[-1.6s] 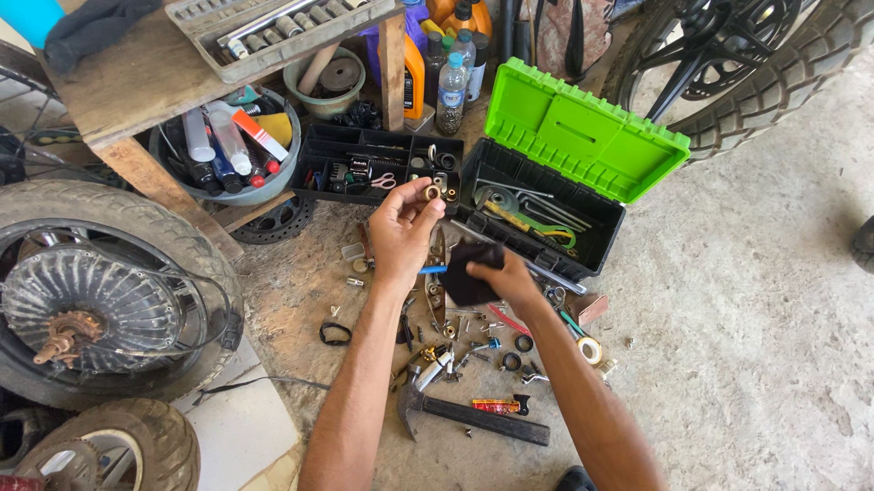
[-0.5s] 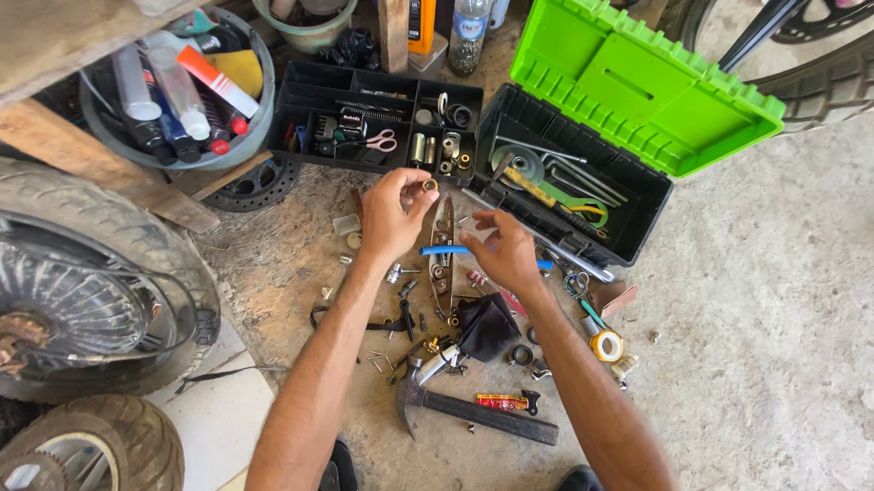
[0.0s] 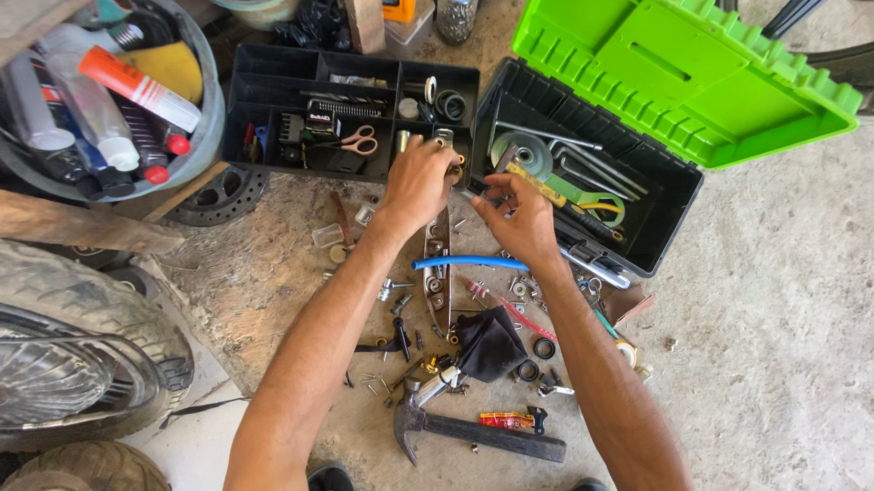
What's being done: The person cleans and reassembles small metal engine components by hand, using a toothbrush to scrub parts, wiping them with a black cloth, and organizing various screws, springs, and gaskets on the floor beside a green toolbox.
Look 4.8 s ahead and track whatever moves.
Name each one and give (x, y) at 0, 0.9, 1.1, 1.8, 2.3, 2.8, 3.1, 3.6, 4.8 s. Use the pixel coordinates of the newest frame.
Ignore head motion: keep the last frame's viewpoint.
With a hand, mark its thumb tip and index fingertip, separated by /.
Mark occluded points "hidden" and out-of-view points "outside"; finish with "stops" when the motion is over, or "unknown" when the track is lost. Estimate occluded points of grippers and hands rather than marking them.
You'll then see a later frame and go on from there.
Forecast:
small brass ring nut: (452, 172) hidden hidden hidden hidden (431, 164) stops
blue hose: (471, 261) (471, 261) (488, 255) (516, 285) (589, 250) (640, 172) (629, 151) (588, 153) (590, 166)
left hand: (452, 180)/(452, 163) (453, 152)/(444, 144) (447, 167)/(437, 161) (469, 244)/(467, 206) (534, 211)/(530, 191) (568, 155)/(592, 140) (564, 140)/(588, 126) (539, 148)/(547, 136) (537, 214)/(536, 201)
right hand: (475, 203)/(490, 180) (487, 230)/(497, 216) (494, 260)/(492, 242) (507, 266)/(510, 245) (582, 252)/(584, 222) (660, 211)/(660, 181) (652, 188)/(652, 165) (617, 180)/(620, 163) (602, 246)/(605, 229)

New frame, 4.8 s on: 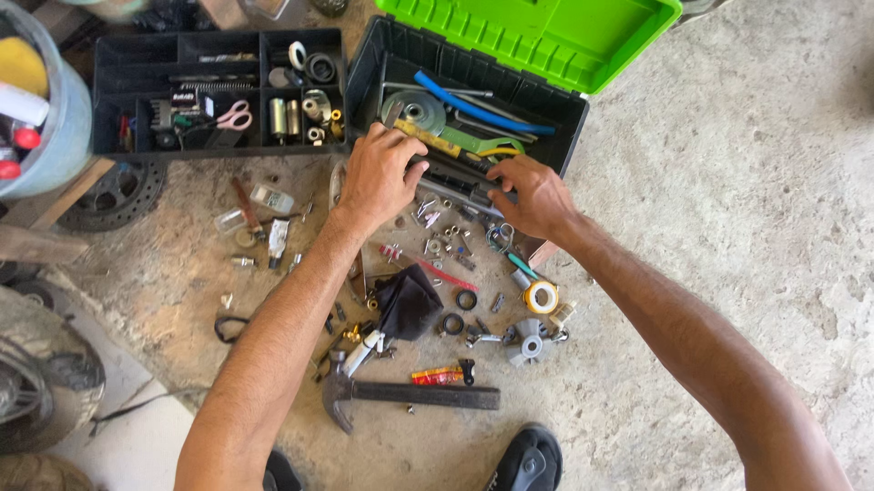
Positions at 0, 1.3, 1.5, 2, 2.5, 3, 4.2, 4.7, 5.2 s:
small silver ring: hidden hidden hidden (398, 244) (381, 277) (364, 221) (338, 122) hidden hidden
left hand: (425, 169)/(421, 155) (361, 241)/(356, 231) (367, 245)/(362, 233) (358, 257)/(354, 233) (379, 304)/(377, 272) (264, 302)/(256, 250) (274, 207)/(266, 177) (279, 221)/(271, 196) (238, 250)/(231, 229)
right hand: (495, 194)/(494, 175) (455, 237)/(440, 217) (443, 233)/(430, 216) (409, 245)/(388, 232) (404, 271)/(393, 244) (373, 225)/(368, 206) (340, 120)/(347, 104) (334, 197)/(337, 190) (307, 278)/(311, 244)

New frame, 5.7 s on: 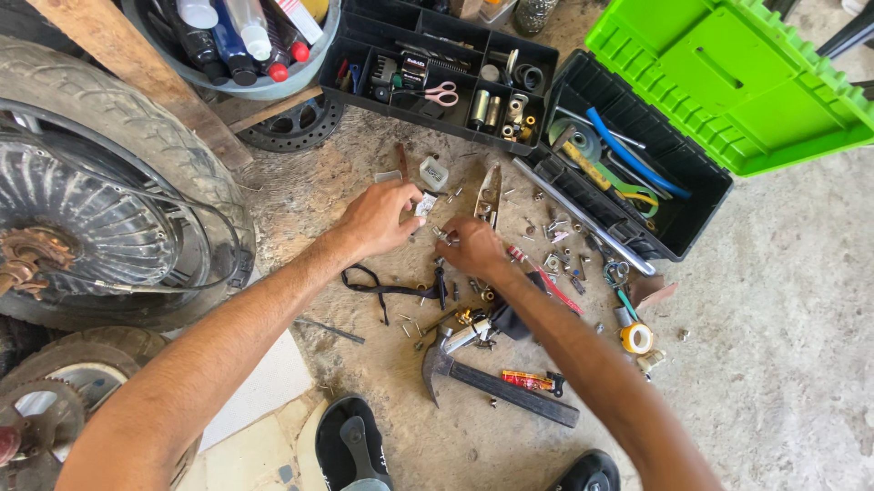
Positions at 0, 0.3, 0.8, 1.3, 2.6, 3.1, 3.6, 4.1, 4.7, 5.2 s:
chrome socket: (449, 237) (472, 216) (608, 211) (662, 186) (634, 119) (688, 144) (705, 131) (743, 118) (748, 143) (751, 133)
red toothbrush: (546, 280) (546, 280) (546, 280) (546, 280) (605, 191) (691, 156) (683, 190) (684, 188) outside (809, 92)
left hand: (420, 222)/(415, 203) (463, 230)/(463, 200) (572, 221)/(560, 199) (609, 192)/(591, 178) (594, 127)/(581, 116) (636, 146)/(609, 138) (647, 131)/(612, 125) (661, 100)/(625, 149) (670, 100)/(625, 181) (668, 93)/(618, 175)
right hand: (440, 245)/(449, 233) (476, 229)/(472, 221) (574, 212)/(549, 187) (551, 225)/(541, 218) (608, 219)/(613, 209) (705, 191)/(653, 201) (704, 222)/(651, 244) (670, 214)/(637, 228) (695, 169)/(714, 91) (692, 159)/(700, 154)

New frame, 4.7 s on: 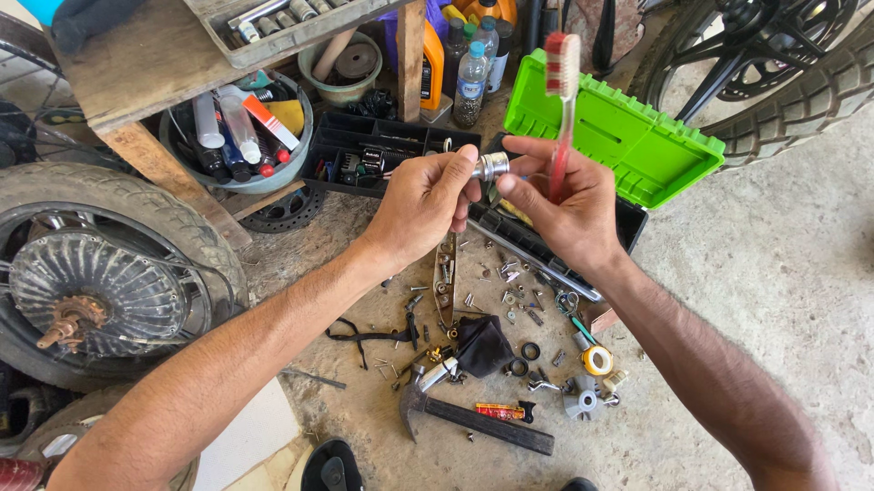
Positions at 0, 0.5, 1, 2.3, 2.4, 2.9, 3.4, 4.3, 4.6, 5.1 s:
chrome socket: (490, 166) (484, 160) (486, 147) (501, 169) (502, 171) (503, 166) (496, 159) (489, 147) (490, 155) (449, 142)
red toothbrush: (564, 130) (557, 139) (501, 178) (569, 119) (569, 122) (575, 130) (552, 171) (538, 207) (525, 197) (510, 264)
left hand: (469, 152)/(472, 203) (464, 149)/(466, 199) (466, 146)/(471, 180) (497, 186)/(483, 170) (498, 188)/(486, 170) (501, 182)/(487, 158) (494, 175)/(484, 149) (484, 162)/(477, 151) (485, 170)/(482, 158) (446, 155)/(442, 144)
right hand: (503, 189)/(506, 145) (522, 187)/(527, 183) (516, 198)/(501, 228) (528, 168)/(506, 156) (527, 172)/(503, 151) (522, 180)/(512, 145) (552, 191)/(523, 209) (546, 221)/(516, 243) (536, 211)/(506, 230) (515, 272)/(517, 267)

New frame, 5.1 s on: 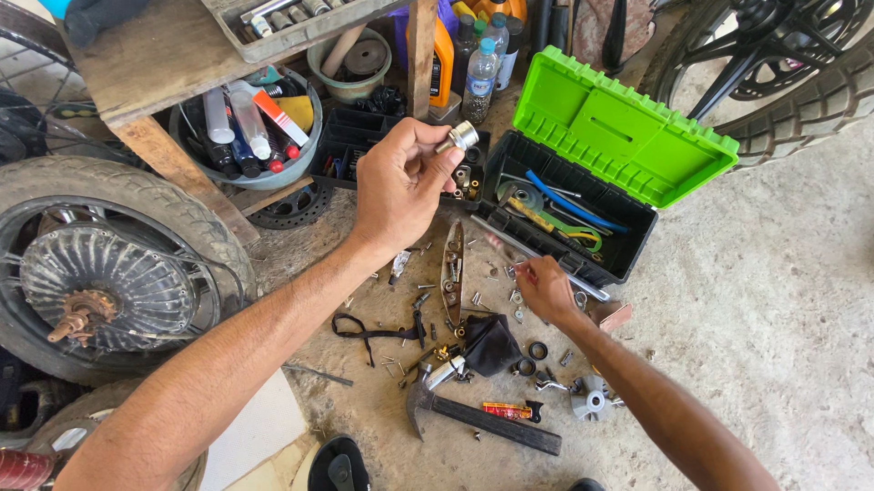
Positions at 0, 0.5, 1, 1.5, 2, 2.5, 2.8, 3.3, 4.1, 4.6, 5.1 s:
chrome socket: (460, 138) (453, 146) (451, 196) (437, 186) (327, 99) (229, 32) (222, 16) (234, 28) stops
red toothbrush: (516, 262) (520, 323) stops
left hand: (457, 150)/(453, 139) (452, 160)/(448, 149) (452, 214)/(446, 190) (447, 222)/(444, 179) (380, 161)/(360, 103) (307, 116)/(283, 74) (293, 88)/(269, 55) (298, 89)/(274, 59) (269, 74)/(253, 60) (323, 132)/(309, 120) (380, 169)/(366, 152)
right hand: (521, 271)/(523, 265) (521, 314)/(521, 305) (500, 203)/(469, 201) (473, 187)/(452, 176) (397, 126)/(396, 124) (340, 93)/(334, 63) (322, 95)/(304, 45) (326, 109)/(311, 55) (328, 112)/(318, 58) (375, 152)/(370, 106) (432, 202)/(430, 153)

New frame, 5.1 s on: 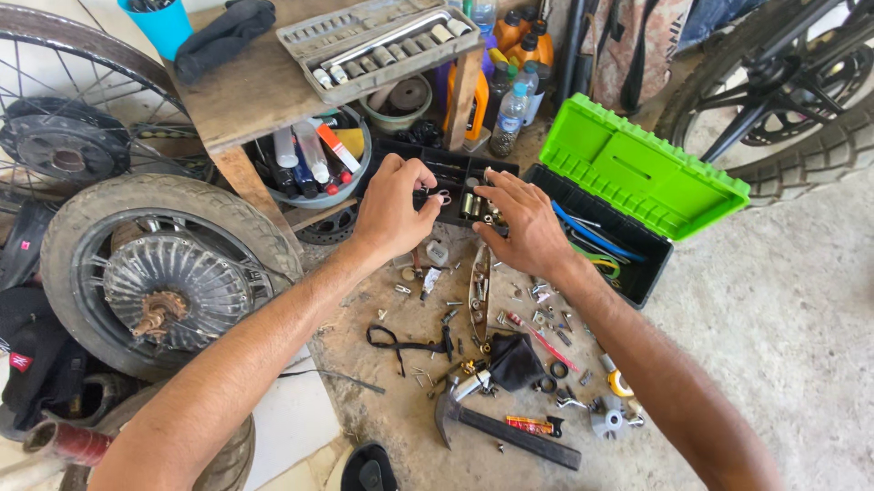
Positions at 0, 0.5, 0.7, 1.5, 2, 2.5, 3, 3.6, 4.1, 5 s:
flat metal washer: hidden hidden hidden (540, 324) (540, 324) (544, 328) (535, 286) (544, 283) (534, 284) (505, 233)
left hand: (437, 200)/(428, 185) (498, 245)/(493, 223) (507, 256)/(502, 238) (502, 312)/(501, 300) (515, 308)/(512, 297) (508, 304)/(504, 295) (525, 280)/(518, 270) (538, 289)/(541, 282) (528, 291)/(528, 287) (500, 231)/(500, 229)
right hand: (479, 229)/(481, 187) (564, 268)/(558, 228) (579, 279)/(576, 244) (559, 322)/(559, 313) (542, 326)/(544, 316) (540, 333)/(547, 325) (539, 288)/(542, 285) (558, 288)/(552, 278) (543, 287)/(541, 280) (534, 254)/(531, 250)

